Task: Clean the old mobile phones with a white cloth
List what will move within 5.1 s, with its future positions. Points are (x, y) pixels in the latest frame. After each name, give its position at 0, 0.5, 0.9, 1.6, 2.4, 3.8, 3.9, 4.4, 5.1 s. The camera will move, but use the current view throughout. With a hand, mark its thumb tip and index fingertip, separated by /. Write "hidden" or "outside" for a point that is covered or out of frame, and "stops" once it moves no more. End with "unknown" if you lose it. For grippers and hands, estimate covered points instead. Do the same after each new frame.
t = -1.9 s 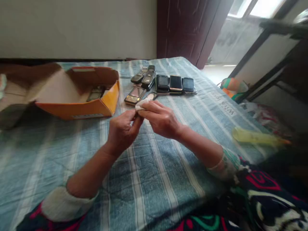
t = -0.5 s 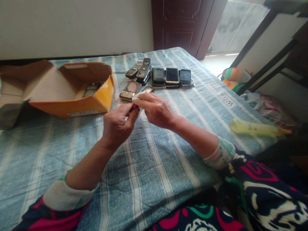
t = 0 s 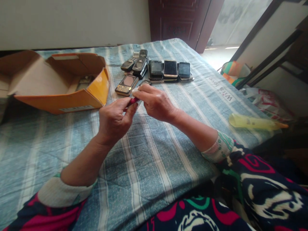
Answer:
white cloth: (135, 92) (144, 94) (140, 101) (139, 110) (141, 112) (144, 113) (144, 114) (145, 114) (147, 114)
left hand: (137, 104)/(137, 102) (137, 105)/(136, 101) (133, 106)/(135, 102) (129, 105)/(131, 101) (127, 102)/(130, 99) (127, 99)/(131, 99) (127, 100)/(132, 100) (127, 98)/(132, 98) (126, 98)/(131, 97)
right hand: (143, 97)/(134, 101) (149, 95)/(139, 96) (146, 98)/(134, 95) (144, 105)/(134, 98) (141, 107)/(133, 102) (142, 107)/(134, 102) (142, 107)/(134, 102) (143, 107)/(135, 101) (144, 105)/(135, 100)

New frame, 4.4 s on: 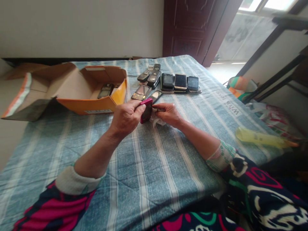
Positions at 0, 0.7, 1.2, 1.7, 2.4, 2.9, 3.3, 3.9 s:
white cloth: (157, 120) (159, 120) (159, 114) (161, 121) (156, 120) (160, 114) (161, 109) (160, 106)
left hand: (145, 106)/(148, 106) (144, 105)/(147, 105) (142, 104)/(144, 103) (138, 103)/(139, 103) (135, 102)/(136, 101) (140, 107)/(142, 104) (142, 111)/(145, 107) (141, 112)/(143, 107)
right hand: (155, 113)/(149, 108) (157, 112)/(150, 107) (157, 110)/(150, 106) (156, 112)/(152, 109) (153, 111)/(152, 108) (155, 107)/(155, 106) (159, 105)/(156, 102) (157, 101)/(155, 99)

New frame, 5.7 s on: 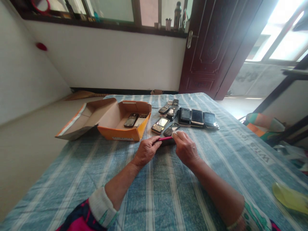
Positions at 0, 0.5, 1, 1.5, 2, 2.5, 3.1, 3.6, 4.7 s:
white cloth: (175, 133) (169, 135) (180, 136) (177, 139) (175, 129) (177, 131) (174, 132) (170, 134) (176, 132)
right hand: (176, 138)/(172, 137) (168, 142)/(164, 140) (183, 137)/(177, 137) (182, 139)/(174, 137) (177, 137)/(170, 134) (177, 137)/(171, 136) (175, 138)/(169, 136) (167, 142)/(163, 141) (180, 138)/(172, 138)

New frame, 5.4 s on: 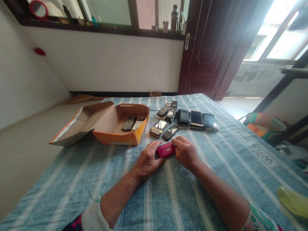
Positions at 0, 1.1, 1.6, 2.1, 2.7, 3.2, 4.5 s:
white cloth: (174, 142) (166, 143) (167, 142) (167, 141) (163, 150) stops
left hand: (164, 157)/(163, 142) (161, 157)/(164, 142) (161, 157)/(165, 144) (162, 156)/(165, 145) (164, 157)/(166, 148) stops
right hand: (178, 145)/(171, 146) (162, 156)/(158, 158) (161, 154)/(159, 155) (162, 154)/(160, 156) (169, 152)/(159, 145) (169, 152)/(162, 148) (171, 148)/(165, 151)

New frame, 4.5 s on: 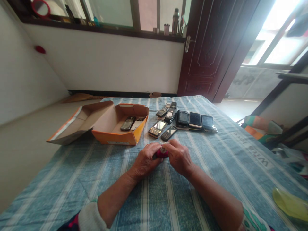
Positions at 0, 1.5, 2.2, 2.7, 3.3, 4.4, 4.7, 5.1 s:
pink mobile phone: (162, 153) (163, 151) (164, 150) (164, 149) (164, 149) (164, 149) (167, 148) (164, 149)
white cloth: (164, 150) (169, 147) (166, 148) (165, 148) (169, 144) (167, 147) (160, 151) (170, 145)
right hand: (169, 149)/(164, 151) (172, 149)/(169, 153) (166, 154)/(164, 156) (165, 156)/(163, 159) (169, 152)/(167, 156) (168, 154)/(165, 157) (160, 159)/(159, 161) (170, 152)/(168, 156)

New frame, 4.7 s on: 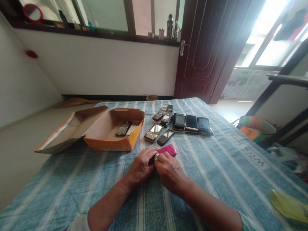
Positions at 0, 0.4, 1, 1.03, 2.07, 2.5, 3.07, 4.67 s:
white cloth: (157, 157) (167, 150) (158, 155) (158, 155) (163, 152) (162, 152) (167, 149) hidden
right hand: (157, 165)/(156, 168) (167, 157)/(165, 161) (160, 163)/(157, 165) (161, 162)/(158, 164) (166, 159)/(162, 161) (164, 160)/(161, 163) (170, 156)/(166, 159) unknown

